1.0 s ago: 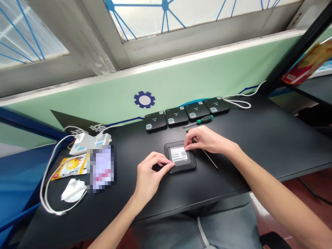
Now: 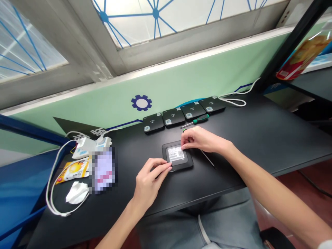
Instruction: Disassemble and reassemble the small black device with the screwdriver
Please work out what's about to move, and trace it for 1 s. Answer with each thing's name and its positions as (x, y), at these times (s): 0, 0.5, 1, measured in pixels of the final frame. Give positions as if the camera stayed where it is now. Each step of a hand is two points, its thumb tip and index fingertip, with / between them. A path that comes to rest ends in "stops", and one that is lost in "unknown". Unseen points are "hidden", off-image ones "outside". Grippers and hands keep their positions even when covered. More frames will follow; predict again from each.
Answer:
left hand: (167, 168)/(172, 166) (91, 188)/(90, 184) (79, 185)/(75, 192)

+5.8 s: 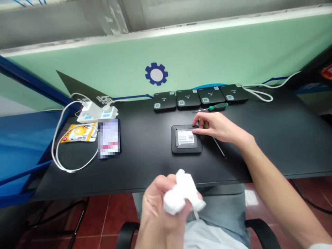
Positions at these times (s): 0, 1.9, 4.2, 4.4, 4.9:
crumpled white tissue: (183, 193) (79, 149) stops
right hand: (191, 131)/(196, 128) (192, 126)/(195, 126) (201, 118)/(206, 116) (200, 118)/(207, 117) (198, 122)/(206, 120)

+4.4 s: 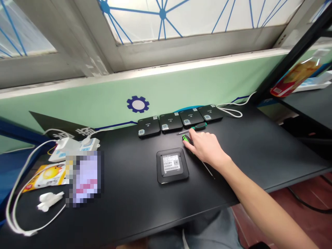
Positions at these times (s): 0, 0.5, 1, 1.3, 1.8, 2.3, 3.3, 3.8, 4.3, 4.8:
long screwdriver with lime-green and black handle: (196, 152) (195, 153) (195, 152) (194, 152) (196, 139) (198, 143) (200, 135) (191, 142) (177, 140) (172, 141)
left hand: (149, 231)/(147, 232) (180, 208)/(185, 208) (174, 182)/(178, 157) (174, 180)/(175, 154) (174, 179)/(175, 153) (173, 179)/(172, 150) (173, 181)/(171, 148) (175, 184)/(173, 150) (174, 183)/(171, 150) (173, 181)/(168, 147)
right hand: (185, 141)/(192, 138) (184, 144)/(191, 141) (184, 144)/(190, 141) (183, 145)/(190, 143) (184, 130)/(185, 133) (183, 133)/(185, 134) (206, 115)/(198, 127) (187, 134)/(190, 140) (165, 148)/(161, 142) (177, 137)/(169, 139)

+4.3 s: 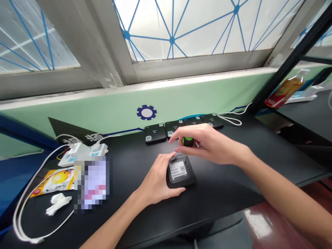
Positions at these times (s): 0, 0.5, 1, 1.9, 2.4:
long screwdriver with lime-green and black handle: (187, 143) (183, 144) (185, 132) (189, 143) (190, 143)
right hand: (177, 151)/(173, 145) (187, 140)/(180, 142) (184, 136)/(189, 139) (192, 138)/(193, 141) (189, 139)/(191, 139)

